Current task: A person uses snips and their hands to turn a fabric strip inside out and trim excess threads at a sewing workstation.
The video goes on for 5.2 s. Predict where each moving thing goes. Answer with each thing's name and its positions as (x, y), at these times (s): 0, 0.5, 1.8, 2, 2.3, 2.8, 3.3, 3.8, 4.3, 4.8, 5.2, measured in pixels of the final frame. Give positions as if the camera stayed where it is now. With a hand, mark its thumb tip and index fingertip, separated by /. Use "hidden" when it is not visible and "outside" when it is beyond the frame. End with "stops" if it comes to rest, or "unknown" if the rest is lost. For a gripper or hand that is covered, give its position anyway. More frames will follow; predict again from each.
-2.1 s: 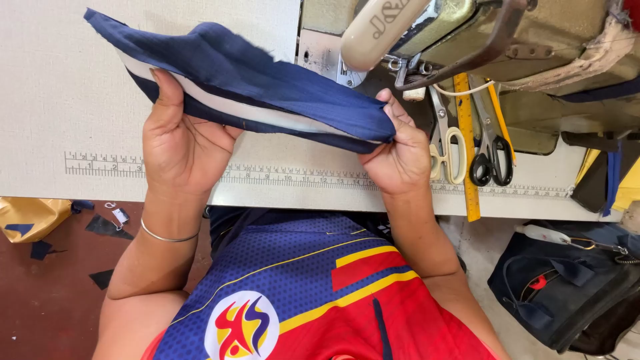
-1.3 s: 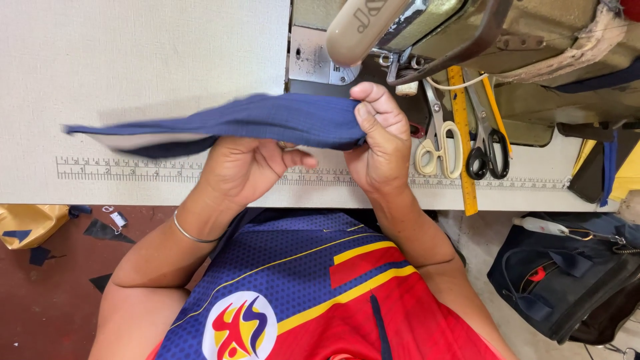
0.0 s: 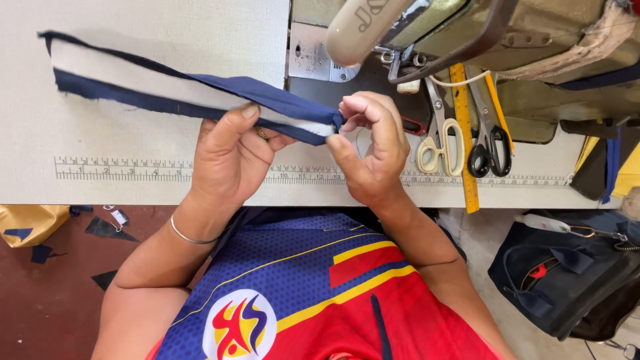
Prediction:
navy fabric strip with white interfacing: (195, 95) (186, 121) (199, 151) (201, 149) (283, 164) (326, 131) (318, 143) (326, 175) (314, 152) (292, 147) (302, 154)
left hand: (251, 107)/(264, 91) (268, 118)/(266, 125) (317, 135)/(313, 133) (321, 141)/(315, 142) (309, 116)/(307, 131) (338, 150)/(315, 113) (295, 116)/(320, 82) (321, 128)/(316, 122) (316, 127)/(321, 122) (301, 103)/(296, 98) (311, 105)/(306, 69)
right hand: (331, 133)/(348, 96) (354, 110)/(340, 101) (347, 134)/(343, 117) (356, 127)/(346, 127) (363, 130)/(343, 108) (345, 120)/(344, 107) (336, 117)/(331, 113) (347, 102)/(334, 112) (344, 95)/(335, 102) (329, 102)/(316, 88) (320, 103)/(315, 116)

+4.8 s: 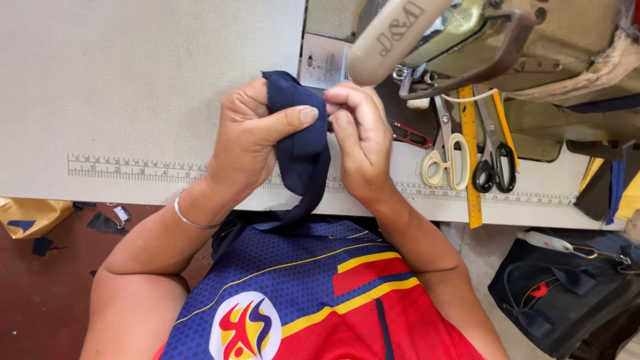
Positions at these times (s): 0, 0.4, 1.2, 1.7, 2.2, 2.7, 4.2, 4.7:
navy fabric strip with white interfacing: (303, 155) (312, 163) (315, 153) (332, 128) (329, 137) (325, 157) (317, 173) (317, 173)
red-handled thread snips: (406, 134) (406, 134) (396, 137) (392, 138) (405, 162) (372, 163) (356, 149) (357, 152)
left hand: (314, 113)/(309, 107) (325, 115)/(321, 80) (321, 105)/(316, 122) (323, 91)/(332, 103) (314, 89)/(320, 99) (333, 103)/(337, 115) (334, 106)/(342, 123) (336, 108)/(344, 124)
right hand: (341, 112)/(329, 97) (332, 113)/(327, 125) (363, 123)/(366, 107) (396, 134)/(392, 136) (402, 174)/(404, 125) (366, 149)/(367, 140) (352, 135)/(353, 121) (352, 137)/(350, 124)

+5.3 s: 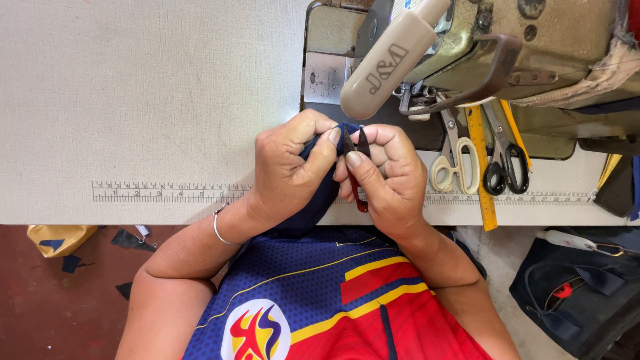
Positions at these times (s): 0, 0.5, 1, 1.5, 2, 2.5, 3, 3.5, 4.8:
navy fabric strip with white interfacing: (322, 194) (323, 192) (331, 188) (344, 125) (313, 213) (328, 196) stops
red-handled thread snips: (357, 167) (360, 167) (381, 161) (384, 160) (374, 197) (394, 174) (367, 160) (387, 157) (376, 175)
left hand: (341, 129)/(350, 145) (339, 128)/(347, 145) (334, 131)/(342, 140) (352, 150)/(348, 147) (336, 140)/(333, 151) (340, 145)/(344, 150) (344, 139)/(334, 160) (343, 140)/(337, 153) (336, 167)/(341, 173)
right hand: (353, 154)/(353, 140) (354, 151)/(351, 137) (358, 144)/(354, 137) (367, 141)/(364, 136) (344, 190)/(339, 205) (374, 140)/(369, 127) (359, 140)/(355, 132) (363, 135)/(361, 118) (353, 157)/(350, 166)

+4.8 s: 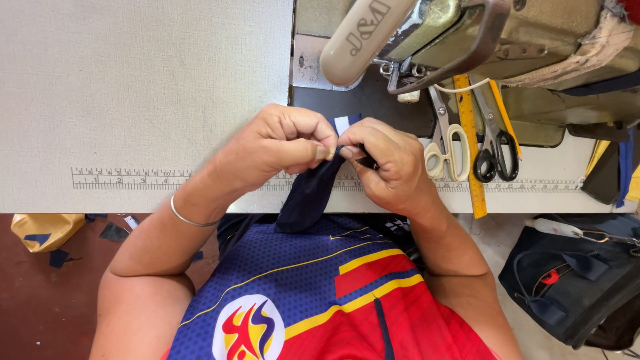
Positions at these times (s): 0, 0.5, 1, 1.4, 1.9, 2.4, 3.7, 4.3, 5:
navy fabric strip with white interfacing: (314, 185) (316, 177) (312, 175) (302, 199) (302, 204) (300, 209) (310, 180) (315, 179) (328, 164)
red-handled thread snips: (366, 160) (384, 145) (370, 134) (358, 132) (352, 134) (352, 134) (370, 145) stops
left hand: (326, 152)/(330, 158) (306, 115)/(312, 93) (327, 120)/(328, 124) (324, 129)/(323, 134) (327, 131)/(323, 139) (329, 133)/(327, 138) (325, 126)/(326, 140) (322, 124)/(314, 127) (323, 125)/(327, 131)
right hand: (343, 142)/(339, 151) (352, 133)/(351, 132) (371, 144)/(352, 113) (359, 145)/(350, 112) (354, 146)/(345, 113) (352, 145)/(345, 112) (343, 134)/(347, 139) (349, 123)/(344, 107) (345, 126)/(348, 110)

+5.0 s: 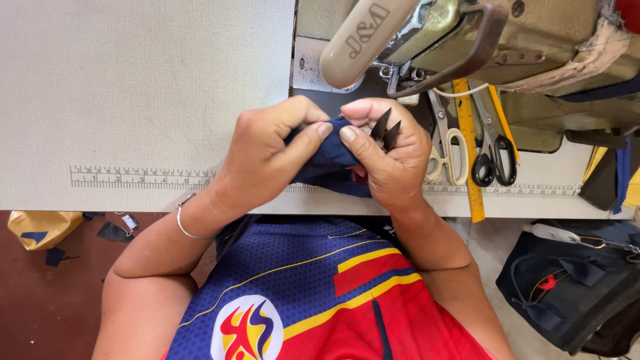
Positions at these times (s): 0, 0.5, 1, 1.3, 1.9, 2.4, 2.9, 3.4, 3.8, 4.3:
navy fabric strip with white interfacing: (328, 165) (322, 172) (324, 171) (318, 166) (311, 168) (307, 169) (306, 172) (305, 177) (306, 181) (311, 184)
red-handled thread snips: (375, 146) (364, 141) (371, 142) (372, 144) (364, 171) (360, 163) (360, 162) (352, 141) (352, 139) (339, 135)
left hand: (324, 126)/(328, 132) (320, 122)/(317, 135) (331, 127)/(326, 139) (324, 113)/(328, 135) (323, 119)/(331, 124) (325, 116)/(336, 127) (326, 122)/(335, 131) (326, 124)/(335, 131) (328, 127)/(335, 136) (329, 131)/(332, 143)
right hand: (346, 128)/(349, 112) (335, 134)/(338, 133) (347, 133)/(342, 132) (343, 130)/(340, 135) (354, 152)/(333, 151) (345, 137)/(329, 152) (344, 139)/(329, 155) (342, 134)/(333, 155) (343, 133)/(338, 157) (344, 138)/(340, 155)

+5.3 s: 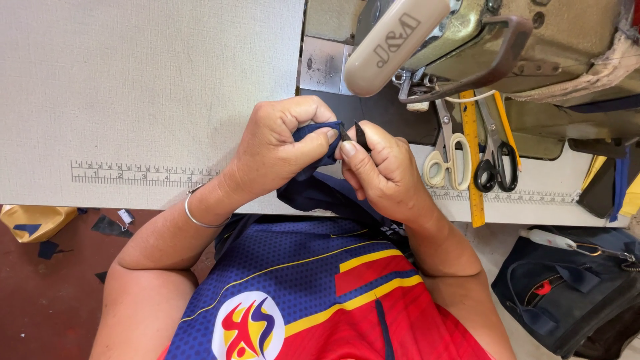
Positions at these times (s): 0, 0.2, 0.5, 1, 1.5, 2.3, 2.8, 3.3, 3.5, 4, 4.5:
navy fabric strip with white interfacing: (312, 185) (312, 184) (313, 184) (310, 181) (335, 188) (325, 180) (319, 181) (320, 182) (322, 183) (314, 187) (317, 185)
red-handled thread snips: (357, 143) (357, 143) (361, 138) (371, 118) (384, 109) hidden hidden hidden hidden hidden hidden
left hand: (333, 127)/(341, 134) (334, 127)/(342, 134) (334, 129)/(343, 136) (330, 126)/(340, 132) (337, 128)/(334, 136) (335, 130)/(338, 137) (333, 131)/(340, 136) (333, 138)/(338, 145) (336, 139)/(338, 149) (329, 133)/(337, 141) (330, 132)/(335, 141)
right hand: (349, 139)/(338, 161) (347, 139)/(342, 167) (352, 135)/(342, 160) (375, 125)/(375, 123) (352, 132)/(351, 122) (361, 128)/(357, 134) (354, 135)/(349, 125) (344, 133)/(348, 131) (350, 136)/(349, 136) (364, 123)/(354, 117) (351, 127)/(343, 139)

